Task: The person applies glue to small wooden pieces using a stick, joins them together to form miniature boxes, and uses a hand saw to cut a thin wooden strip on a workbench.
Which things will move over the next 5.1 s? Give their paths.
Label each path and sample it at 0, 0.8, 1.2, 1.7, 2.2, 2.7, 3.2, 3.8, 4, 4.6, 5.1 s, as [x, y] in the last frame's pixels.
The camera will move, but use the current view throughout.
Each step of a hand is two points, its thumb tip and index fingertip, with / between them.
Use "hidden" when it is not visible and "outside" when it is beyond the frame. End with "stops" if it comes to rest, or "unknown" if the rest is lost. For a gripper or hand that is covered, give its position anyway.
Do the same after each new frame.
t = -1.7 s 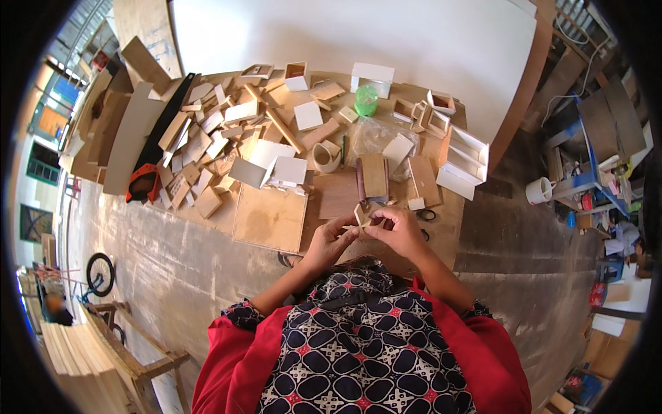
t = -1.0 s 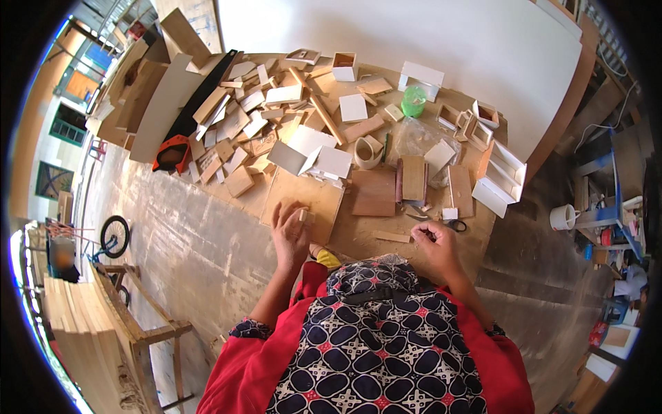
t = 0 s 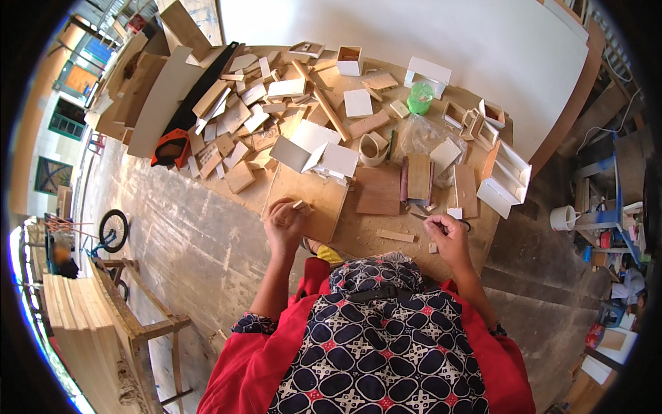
small white-faced wooden piece: [299, 205] [295, 205] [295, 207] [351, 226] [383, 226] [379, 227] [369, 224] [366, 220] stops
tiny wooden drawer: hidden hidden [475, 107] [415, 195] [390, 203] stops
black-handled scissors: [439, 219] [439, 219] [439, 219] [439, 219] [439, 219] [439, 219] [441, 227] [444, 229] [444, 232] [432, 246] [418, 244]
left hand: [303, 213]/[301, 204] [300, 212]/[300, 208] [298, 213]/[299, 208] [349, 231]/[358, 236] [375, 231]/[380, 238] [377, 233]/[384, 236] [364, 223]/[376, 229] [359, 220]/[371, 225] [356, 214]/[374, 221] [364, 223]/[376, 223] [364, 221]/[374, 221]
right hand: [427, 224]/[427, 223] [480, 120]/[479, 116] [470, 115]/[472, 112] [424, 195]/[430, 196] [384, 226]/[386, 226] [389, 215]/[388, 220] [440, 244]/[444, 233] [452, 247]/[454, 223] [454, 252]/[454, 225] [440, 269]/[437, 250] [420, 270]/[418, 243]

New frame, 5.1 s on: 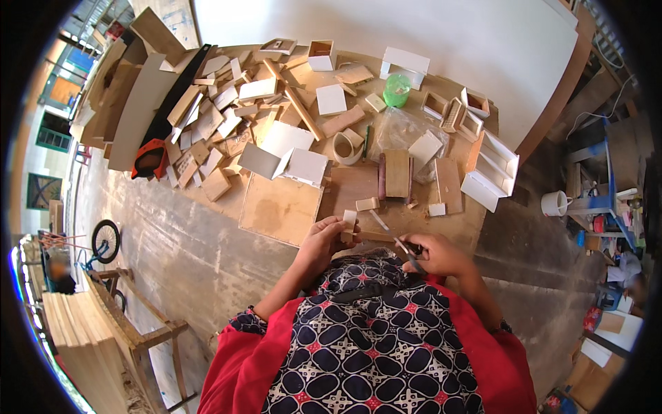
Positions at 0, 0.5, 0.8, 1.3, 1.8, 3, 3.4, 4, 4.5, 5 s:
small white-faced wooden piece: [350, 219] [361, 223] [364, 220] [363, 222] [370, 222] [385, 225] [390, 234] [381, 217] [350, 223] [355, 234]
black-handled scissors: [399, 244] [382, 239] [381, 236] [379, 237] [386, 239] [398, 236] [398, 245] [407, 239] [415, 190] [419, 171]
left hand: [342, 223]/[353, 221] [355, 230]/[365, 234] [356, 223]/[366, 229] [359, 227]/[367, 231] [366, 228]/[373, 236] [380, 229]/[390, 232] [382, 240]/[389, 244] [377, 220]/[383, 226] [342, 222]/[353, 224] [350, 233]/[356, 236]
right hand: [403, 270]/[400, 242] [389, 268]/[390, 246] [384, 261]/[385, 239] [376, 268]/[378, 232] [386, 262]/[391, 238] [392, 274]/[400, 227] [387, 278]/[399, 237] [397, 267]/[412, 230] [417, 208]/[428, 197] [420, 192]/[422, 190]

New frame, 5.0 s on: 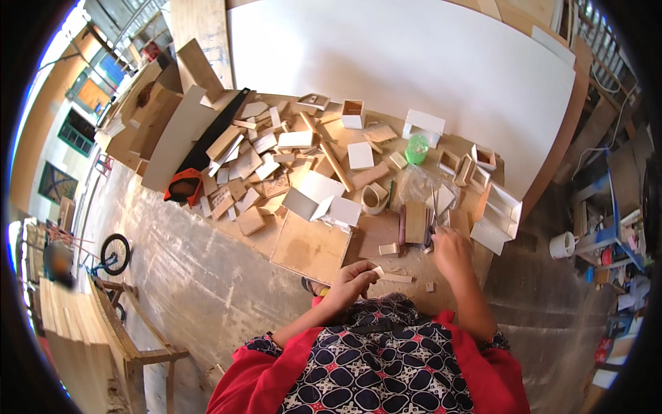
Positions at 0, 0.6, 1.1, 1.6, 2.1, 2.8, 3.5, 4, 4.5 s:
small white-faced wooden piece: [378, 272] [375, 274] hidden hidden hidden [262, 287] [188, 265] [182, 254] [183, 256]
left hand: [374, 272]/[378, 274] [363, 276]/[378, 259] [379, 291]/[374, 279] [349, 306]/[352, 294] [285, 324]/[288, 314] [260, 299]/[256, 286] [189, 272]/[186, 264] [181, 261]/[180, 253] [182, 262]/[182, 254]
right hand: [435, 238]/[437, 237] [382, 276]/[377, 260] [379, 287]/[380, 280] [356, 303]/[354, 290] [292, 321]/[291, 309] [265, 282]/[264, 273] [190, 201]/[207, 204] [198, 189]/[202, 216] [202, 180]/[203, 195]

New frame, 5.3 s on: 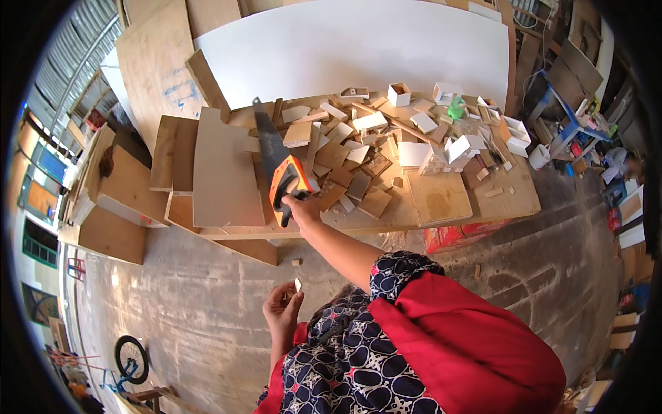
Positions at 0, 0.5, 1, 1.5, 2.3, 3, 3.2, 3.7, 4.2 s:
small white-faced wooden piece: [298, 285] [294, 283] [312, 278] [355, 267] [507, 211] hidden hidden hidden hidden
hand saw with orange handle: [277, 164] [277, 157] [281, 153] [326, 136] [567, 232] [543, 223] stops
left hand: [300, 293]/[294, 284] [297, 291]/[293, 284] [312, 283]/[312, 276] [354, 275]/[350, 265] [510, 214]/[511, 210] [519, 199]/[518, 198] [522, 196]/[521, 196] [514, 196]/[513, 197] [516, 197]/[516, 197]
right hand: [283, 195]/[288, 196] [290, 189]/[292, 165] [308, 185]/[326, 140] [378, 178]/[380, 177] [547, 287]/[548, 289] [518, 275]/[520, 276] [514, 276]/[517, 275] [519, 277]/[520, 279] [519, 269]/[518, 270]

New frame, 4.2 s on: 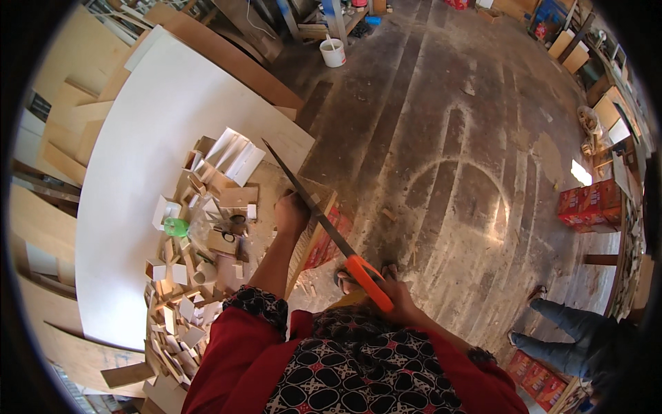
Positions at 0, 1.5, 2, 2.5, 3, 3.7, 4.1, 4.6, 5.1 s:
hand saw with orange handle: [333, 234] [310, 191] [313, 198] [310, 196] [302, 185] [321, 207] [315, 198] [335, 225] [335, 219]
left hand: [304, 200]/[305, 198] [320, 206]/[317, 204] [319, 208]/[318, 204] [320, 210]/[320, 205] [318, 201]/[316, 195] [316, 202]/[314, 195] [316, 202]/[316, 196] [311, 197]/[311, 195] [310, 193]/[310, 190]
right hand: [365, 302]/[368, 296] [333, 251]/[338, 247] [337, 261]/[341, 256] [331, 258]/[335, 251] [325, 242]/[332, 236] [346, 276]/[348, 271] [337, 259]/[342, 257] [358, 294]/[363, 286] [353, 283]/[357, 278]

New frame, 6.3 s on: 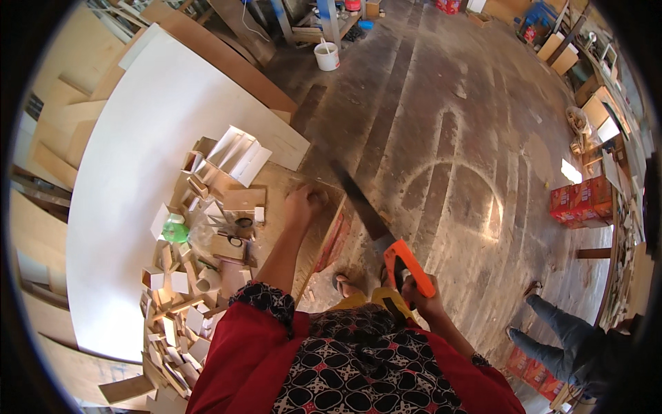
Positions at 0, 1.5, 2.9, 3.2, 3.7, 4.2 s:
small white-faced wooden piece: hidden outside [273, 383] [271, 336] [265, 319] hidden
hand saw with orange handle: [378, 228] outside [183, 391] stops
wooden sanding block: [229, 248] [229, 248] [229, 248] [229, 248] [244, 249] [234, 307]
left hand: [319, 198]/[318, 191] outside [271, 386]/[272, 382] [271, 338]/[272, 334] [261, 321]/[265, 316] [239, 310]/[245, 307]
right hand: [406, 286]/[406, 291] [258, 409]/[253, 401] [261, 371]/[261, 365] [254, 265]/[255, 260] [231, 257]/[225, 232] [248, 310]/[212, 298]

